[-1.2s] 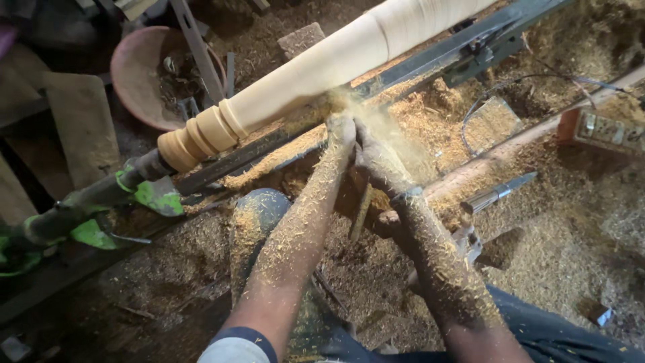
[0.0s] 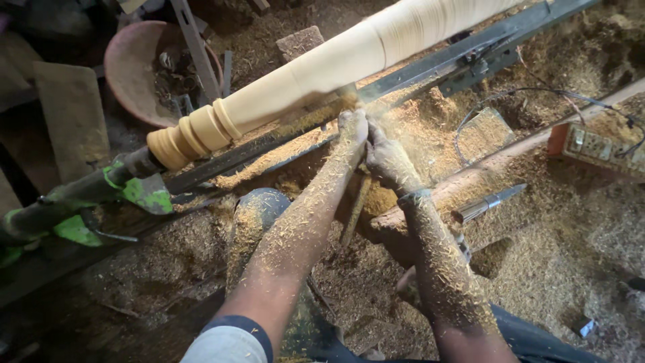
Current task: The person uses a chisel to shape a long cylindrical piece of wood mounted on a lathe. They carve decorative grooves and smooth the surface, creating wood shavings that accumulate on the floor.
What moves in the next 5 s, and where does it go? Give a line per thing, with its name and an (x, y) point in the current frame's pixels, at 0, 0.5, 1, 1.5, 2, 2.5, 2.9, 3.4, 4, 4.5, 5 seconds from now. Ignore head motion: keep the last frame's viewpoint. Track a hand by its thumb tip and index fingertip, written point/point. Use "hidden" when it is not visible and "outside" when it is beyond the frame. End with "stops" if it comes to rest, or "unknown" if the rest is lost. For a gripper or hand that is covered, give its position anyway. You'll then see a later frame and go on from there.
long wooden-handled chisel: (363, 190) (367, 186) (363, 205) (349, 222) (345, 216) (347, 215) (352, 214) (352, 215) (362, 217) (358, 218) (355, 212)
left hand: (361, 109)/(364, 116) (370, 104)/(373, 111) (344, 114)/(349, 124) (308, 122)/(319, 139) (318, 124)/(325, 134) (322, 122)/(329, 132) (323, 121)/(330, 132) (324, 123)/(331, 135) (330, 125)/(336, 139) (330, 125)/(337, 140) (328, 118)/(336, 134)
right hand: (367, 142)/(369, 113) (378, 134)/(379, 103) (355, 155)/(356, 126) (320, 165)/(318, 135) (322, 163)/(318, 138) (325, 159)/(322, 128) (332, 161)/(331, 128) (333, 160)/(333, 130) (340, 153)/(336, 134) (341, 161)/(339, 134) (343, 158)/(341, 135)

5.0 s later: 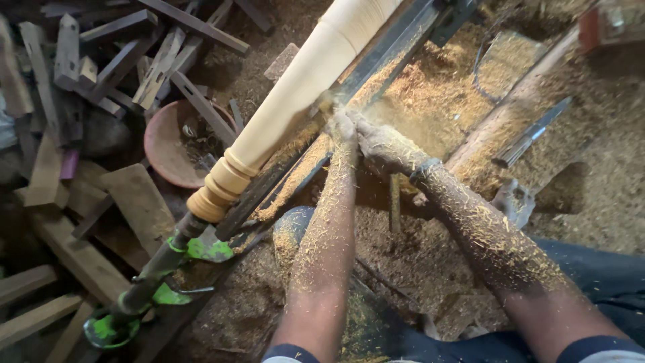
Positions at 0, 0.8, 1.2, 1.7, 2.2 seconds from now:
long wooden-handled chisel: (394, 185) (387, 168) (384, 166) (387, 167) (396, 160)
left hand: (335, 106)/(350, 117) (358, 83)/(376, 97) (358, 77)/(374, 90) (357, 76)/(373, 90) (364, 68)/(381, 81)
right hand: (360, 137)/(351, 116) (371, 123)/(361, 98) (380, 119)/(370, 97) (389, 122)/(378, 108) (397, 113)/(384, 85)

